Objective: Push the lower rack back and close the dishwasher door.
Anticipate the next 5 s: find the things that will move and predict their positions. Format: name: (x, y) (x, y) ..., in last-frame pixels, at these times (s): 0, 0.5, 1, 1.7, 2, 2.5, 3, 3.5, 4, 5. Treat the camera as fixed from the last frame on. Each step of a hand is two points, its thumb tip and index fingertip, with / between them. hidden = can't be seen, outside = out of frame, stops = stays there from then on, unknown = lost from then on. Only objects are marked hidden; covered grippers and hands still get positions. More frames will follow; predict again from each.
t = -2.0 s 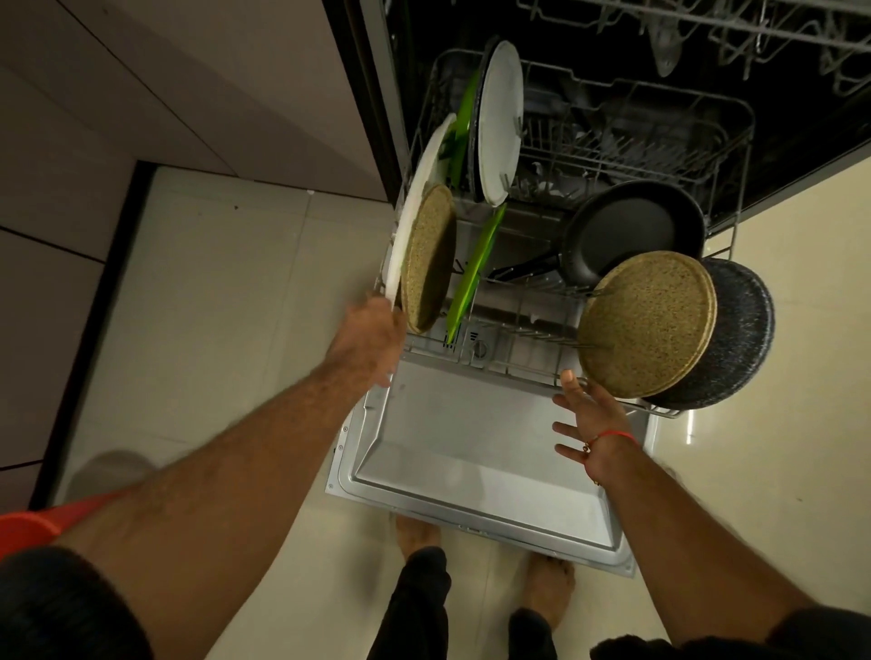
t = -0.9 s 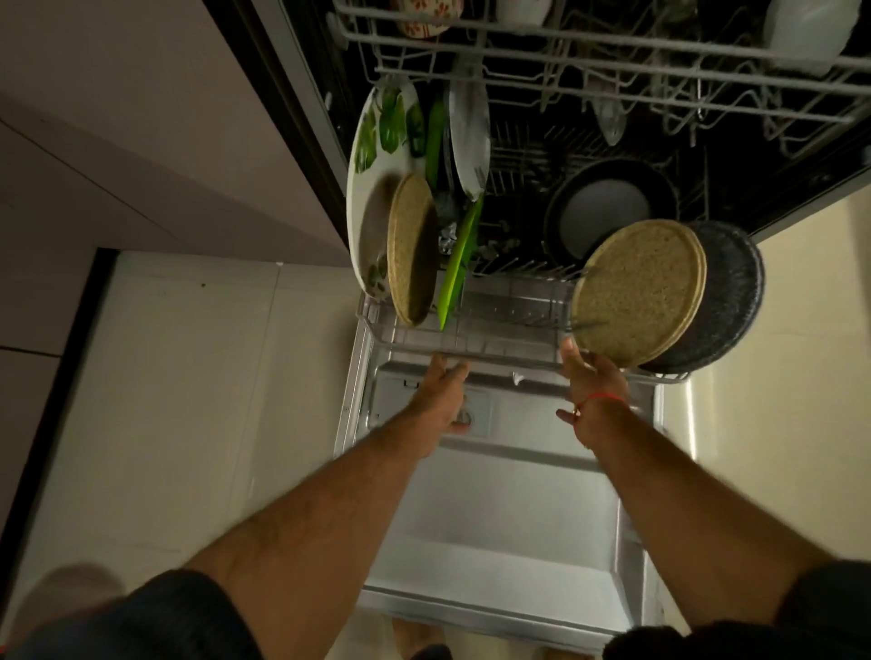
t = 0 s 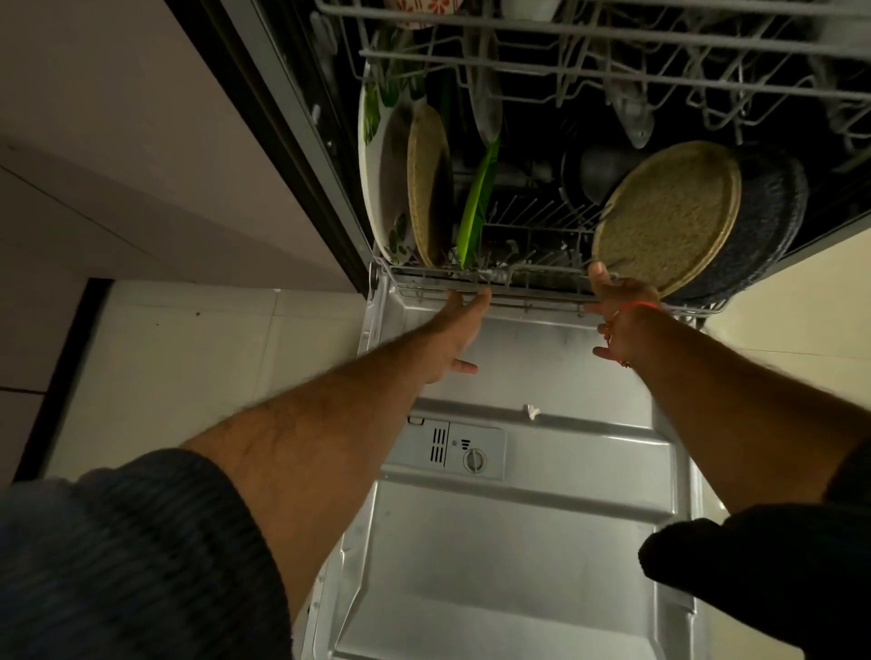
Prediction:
wire lower dish rack with plates: (544, 215) (552, 209) (547, 233) (547, 233) (547, 233) (547, 233) (547, 233) hidden hidden hidden
silver dishwasher door: (517, 493) (517, 493) (517, 493) (507, 489) (510, 500) (558, 560) (640, 466) (740, 102) (694, 122) (638, 131)
left hand: (486, 286)/(455, 285) (491, 286)/(467, 271) (469, 521)/(446, 460) outside/(477, 652) outside outside outside unknown
right hand: (591, 258)/(593, 288) (591, 238)/(589, 256) (602, 493)/(606, 475) outside outside outside unknown

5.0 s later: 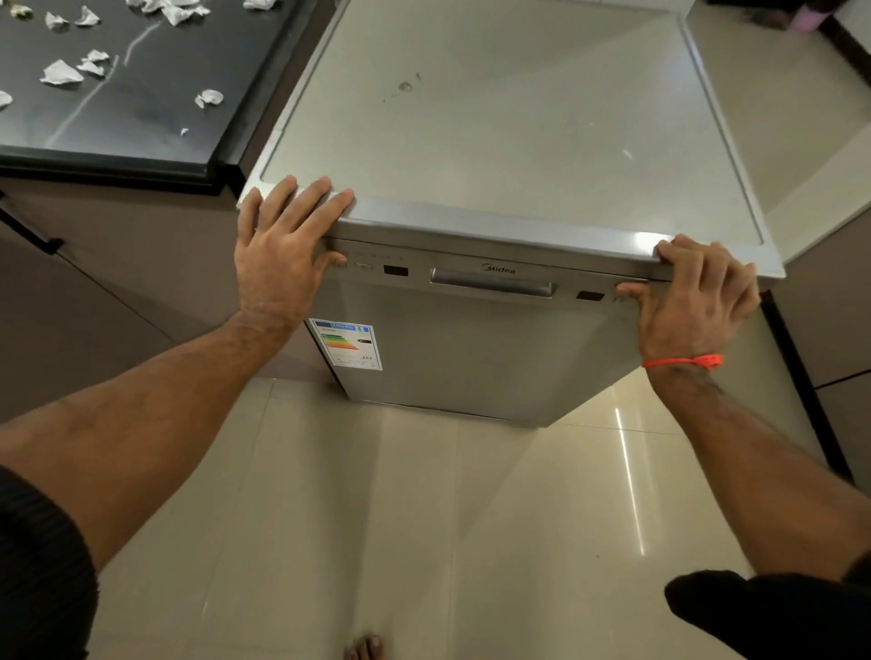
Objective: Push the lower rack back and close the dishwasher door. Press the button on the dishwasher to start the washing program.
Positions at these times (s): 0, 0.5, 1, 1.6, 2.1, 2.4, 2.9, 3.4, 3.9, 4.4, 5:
left hand: (338, 254)/(337, 190) (334, 271)/(347, 187) (317, 252)/(350, 189) (331, 184)/(349, 173) outside outside outside outside (281, 100)/(305, 84) (231, 232)/(295, 186) (309, 262)/(283, 201)
right hand: (626, 278)/(670, 254) (671, 310)/(657, 262) (683, 290)/(662, 259) (584, 165)/(605, 175) outside outside outside outside (367, 82)/(371, 56) (388, 274)/(397, 217) (405, 294)/(389, 213)

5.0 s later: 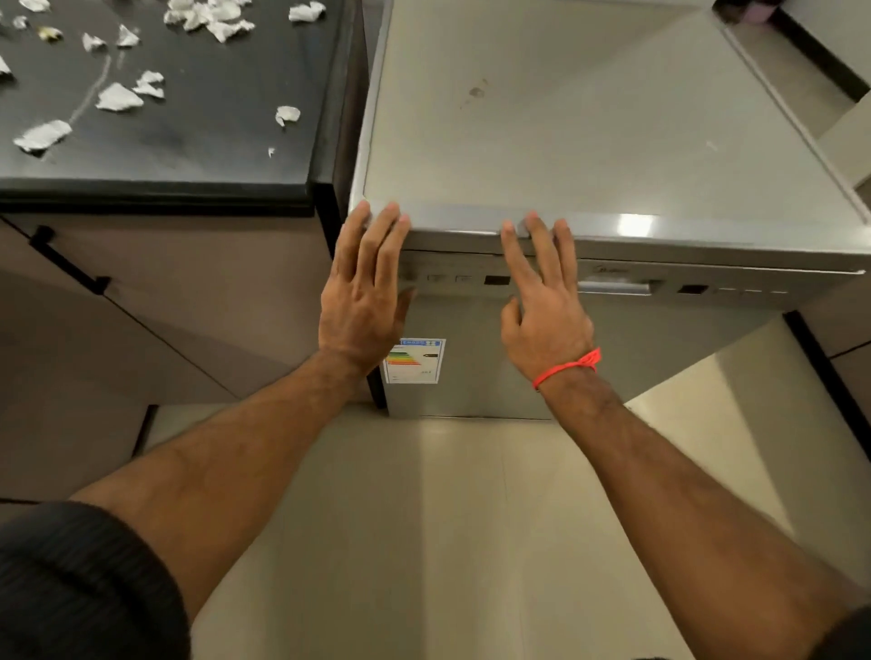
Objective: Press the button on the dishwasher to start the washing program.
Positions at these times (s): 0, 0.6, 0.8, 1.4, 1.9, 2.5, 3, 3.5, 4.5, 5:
left hand: (412, 279)/(391, 218) (377, 266)/(388, 214) (375, 266)/(387, 214) (397, 285)/(389, 215) (426, 290)/(387, 215) (429, 290)/(386, 216) (431, 289)/(387, 216) (438, 292)/(389, 217) (486, 318)/(454, 233) (659, 313)/(714, 231)
right hand: (527, 303)/(513, 221) (429, 352)/(415, 277) (428, 354)/(415, 275) (438, 370)/(452, 307) (445, 364)/(447, 282) (440, 370)/(447, 283) (443, 366)/(446, 281) (462, 362)/(473, 293) (578, 370)/(605, 314) (727, 375)/(795, 311)

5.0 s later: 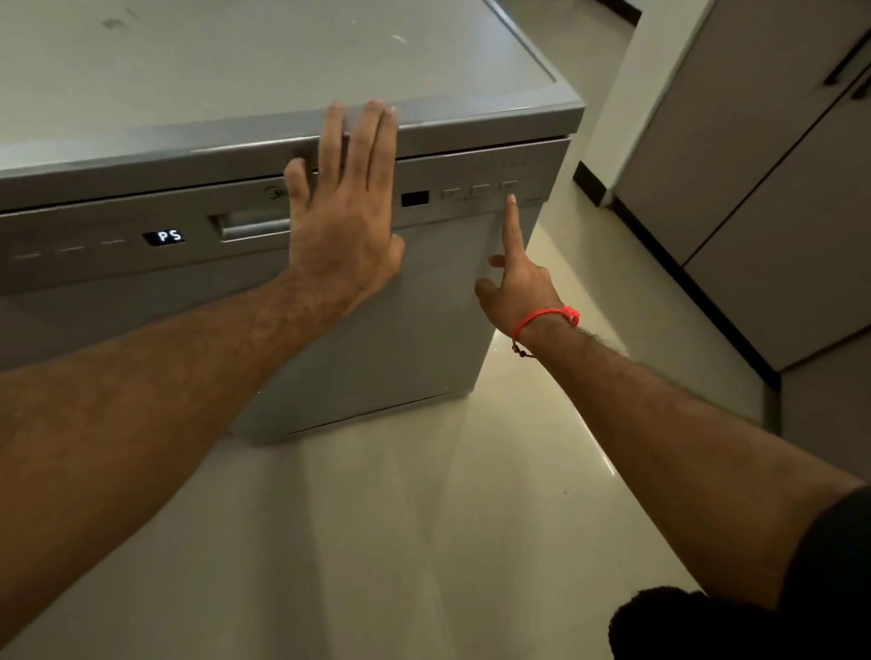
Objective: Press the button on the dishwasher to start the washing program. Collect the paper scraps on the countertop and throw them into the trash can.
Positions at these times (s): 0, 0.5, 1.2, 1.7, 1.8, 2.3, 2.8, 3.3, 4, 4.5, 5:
left hand: (378, 232)/(375, 112) (409, 243)/(374, 120) (54, 320)/outside (43, 328)/outside (38, 320)/outside outside outside outside outside outside outside
right hand: (487, 285)/(519, 194) (479, 264)/(488, 203) (270, 290)/(229, 219) (201, 329)/(164, 247) (193, 306)/(175, 252) (144, 213)/(117, 139) outside outside outside outside outside

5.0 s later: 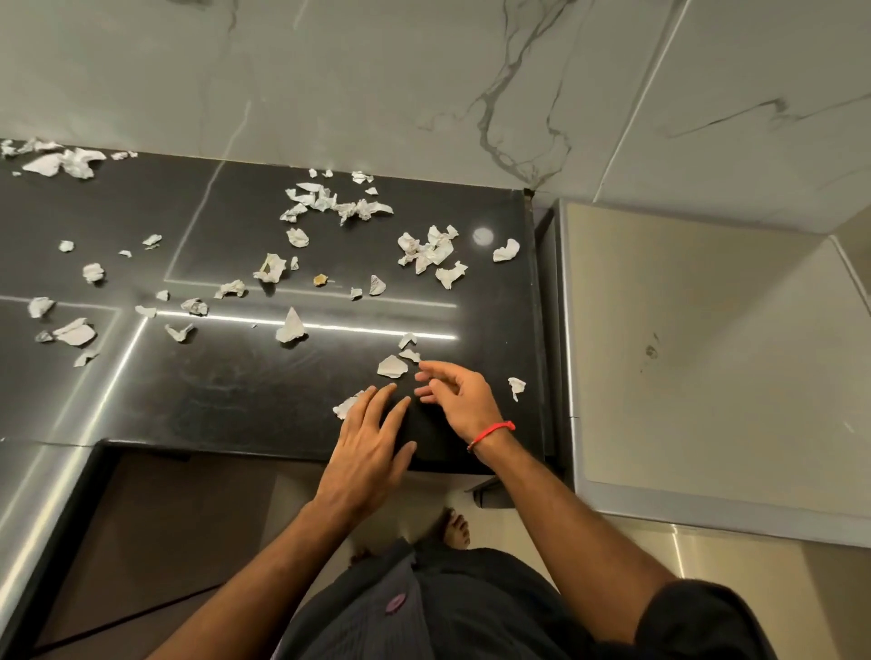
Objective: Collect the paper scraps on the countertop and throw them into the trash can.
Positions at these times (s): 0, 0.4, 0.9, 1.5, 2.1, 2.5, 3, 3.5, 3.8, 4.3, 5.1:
small crumpled white paper scrap: (516, 388) (479, 384) (432, 378) (369, 371) (326, 357) (308, 370) (260, 369) (209, 371) (209, 371) hidden hidden
long flat white paper scrap: (347, 406) (347, 406) (321, 391) (243, 359) (175, 346) (175, 346) (175, 346) (175, 346) (175, 346) (137, 345) (66, 358)
rounded flat white paper scrap: (392, 366) (392, 366) (392, 366) (392, 366) (392, 366) (322, 346) (281, 339) (90, 338) stops
triangular white paper scrap: (290, 328) (290, 328) (290, 328) (290, 328) (290, 328) (290, 328) (290, 328) (290, 328) (290, 328) (273, 312) (201, 329)
small narrow white paper scrap: (410, 355) (410, 355) (410, 355) (410, 355) (410, 355) (410, 355) (409, 357) (330, 358) (308, 353) hidden hidden
left hand: (411, 445)/(401, 398) (444, 439)/(433, 388) (375, 424)/(351, 373) (299, 410)/(285, 364) (319, 430)/(323, 376) (281, 407)/(266, 361) (300, 409)/(284, 361) (309, 425)/(305, 374) (318, 410)/(322, 359) (191, 414)/(175, 367) (225, 383)/(220, 336)
right hand: (435, 384)/(420, 367) (494, 385)/(510, 349) (457, 387)/(459, 348) (390, 397)/(380, 365) (382, 381)/(383, 352) (324, 382)/(325, 347) (377, 380)/(396, 346) (353, 366)/(370, 332) (356, 366)/(358, 325) (276, 350)/(275, 312) (282, 372)/(270, 339)

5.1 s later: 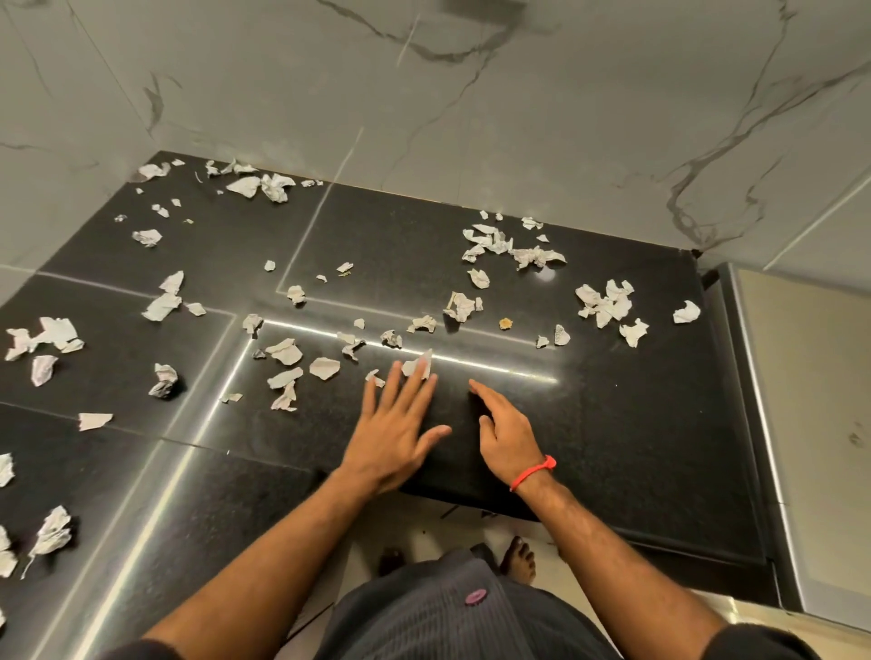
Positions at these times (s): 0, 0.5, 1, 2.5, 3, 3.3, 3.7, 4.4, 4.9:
triangular white paper scrap: (419, 366) (349, 354) (359, 353) hidden hidden hidden hidden hidden hidden
crumpled stained paper wad: (459, 306) (459, 306) (459, 306) (410, 292) (328, 321) (306, 335) stops
small arched white paper scrap: (422, 324) (422, 324) (422, 324) (373, 314) hidden hidden hidden hidden hidden
forked white paper scrap: (633, 332) (633, 332) (633, 332) (633, 332) (633, 332) (633, 332) (636, 325) (483, 326) (460, 322)
clump of crumpled white paper: (604, 302) (604, 302) (604, 302) (604, 302) (604, 302) (604, 302) (604, 302) (604, 302) (512, 338)
left hand: (446, 425)/(429, 373) (429, 408)/(397, 360) (522, 381)/(513, 342) (451, 339)/(437, 300) (385, 364)/(366, 327) (422, 366)/(400, 325) (498, 339)/(471, 304) (429, 379)/(412, 330) (495, 365)/(465, 330)
right hand: (486, 418)/(474, 381) (534, 374)/(526, 345) (572, 368)/(557, 330) (495, 356)/(486, 330) (473, 339)/(479, 307) (442, 344)/(429, 319) (624, 346)/(625, 318) (559, 322)/(562, 295) (526, 356)/(528, 324)

